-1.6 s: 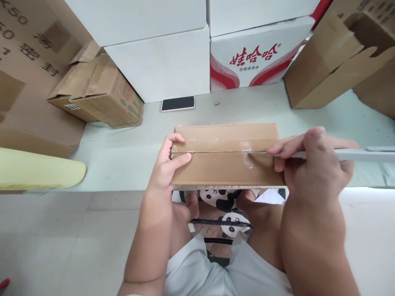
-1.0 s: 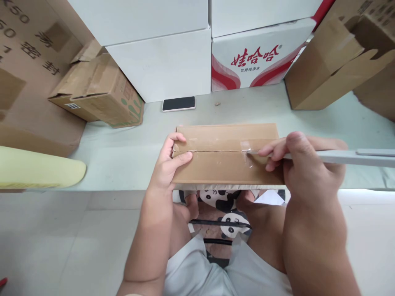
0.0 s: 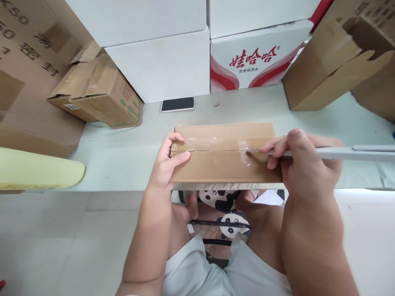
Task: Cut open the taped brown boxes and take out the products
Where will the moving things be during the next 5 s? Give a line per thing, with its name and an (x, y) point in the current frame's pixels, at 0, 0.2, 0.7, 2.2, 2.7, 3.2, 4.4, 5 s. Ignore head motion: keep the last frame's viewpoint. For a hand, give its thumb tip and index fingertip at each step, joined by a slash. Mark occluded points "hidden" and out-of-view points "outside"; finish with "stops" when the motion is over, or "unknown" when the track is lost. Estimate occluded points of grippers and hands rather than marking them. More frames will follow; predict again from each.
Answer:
white utility knife: (336, 153) (337, 151) (335, 151) (336, 150) (342, 154) (316, 161) hidden hidden
left hand: (191, 152)/(180, 142) (190, 152)/(180, 143) (191, 153)/(179, 143) (189, 151)/(177, 142) (170, 149)/(170, 132) (172, 157)/(168, 143) (172, 129)/(181, 131) (175, 136)/(165, 156)
right hand: (289, 128)/(277, 160) (290, 123)/(278, 156) (292, 126)/(277, 159) (297, 121)/(283, 150) (344, 128)/(323, 148) (290, 138)/(284, 146) unknown

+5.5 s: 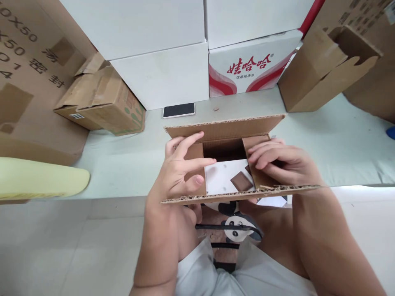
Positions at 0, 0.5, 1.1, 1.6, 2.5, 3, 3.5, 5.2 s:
brown cardboard box with green print: (228, 158) (226, 161) (229, 158) (261, 162) (226, 159) (228, 149) (243, 106) (219, 105)
white Super Meal product box: (228, 177) (228, 177) (228, 177) (247, 172) (240, 152) (250, 82) hidden (183, 59)
left hand: (204, 177)/(213, 166) (169, 175)/(182, 168) (133, 170)/(156, 167) (260, 183)/(254, 162) (250, 164)/(257, 145) (262, 92)/(271, 9) unknown
right hand: (258, 164)/(256, 172) (280, 159)/(260, 173) (323, 163)/(291, 165) (325, 164)/(293, 167) (256, 203)/(257, 126) (241, 174)/(275, 113) (235, 139)/(279, 101) (213, 24)/(216, 58)

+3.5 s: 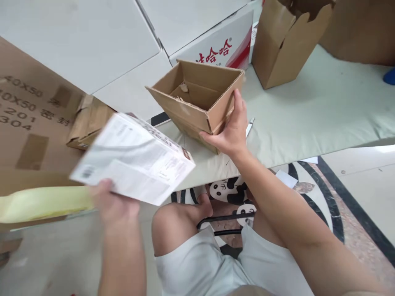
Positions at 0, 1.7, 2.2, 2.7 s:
brown cardboard box with green print: (197, 103) (181, 106) stops
white Super Meal product box: hidden (91, 94) (213, 115) (292, 110)
right hand: (200, 134)/(228, 89) (104, 60)/(142, 75) (309, 122)/(287, 111) (303, 122)/(324, 103)

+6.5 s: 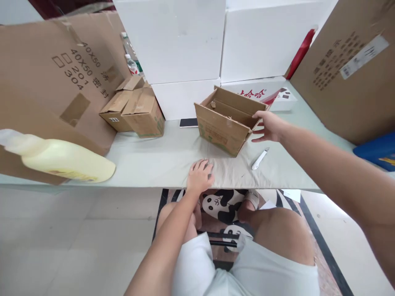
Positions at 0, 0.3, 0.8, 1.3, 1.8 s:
brown cardboard box with green print: (228, 121) (238, 120) (316, 110) (308, 104) (304, 98)
right hand: (253, 119)/(253, 119) (272, 133)/(267, 130) (344, 134)/(344, 128) (338, 115)/(326, 110) (338, 102)/(322, 105)

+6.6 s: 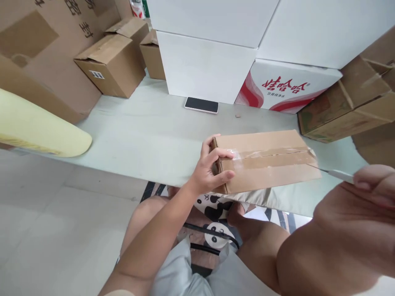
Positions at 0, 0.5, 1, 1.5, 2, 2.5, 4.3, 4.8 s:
white utility knife: (332, 155) (313, 153) (290, 150) (294, 146) (296, 144) (304, 148) (346, 161) (337, 161)
taped brown cardboard box: (264, 160) (259, 157) (255, 159) (256, 159) (256, 158) (257, 158) (266, 163) (269, 163)
left hand: (232, 178)/(231, 157) (233, 170)/(229, 151) stops

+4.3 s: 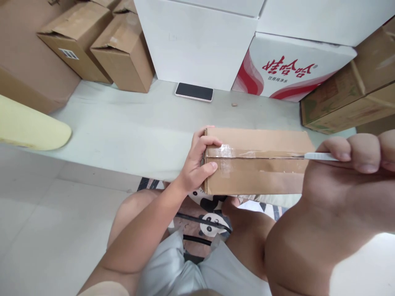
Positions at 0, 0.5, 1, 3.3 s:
white utility knife: (352, 160) (343, 161) (330, 163) hidden

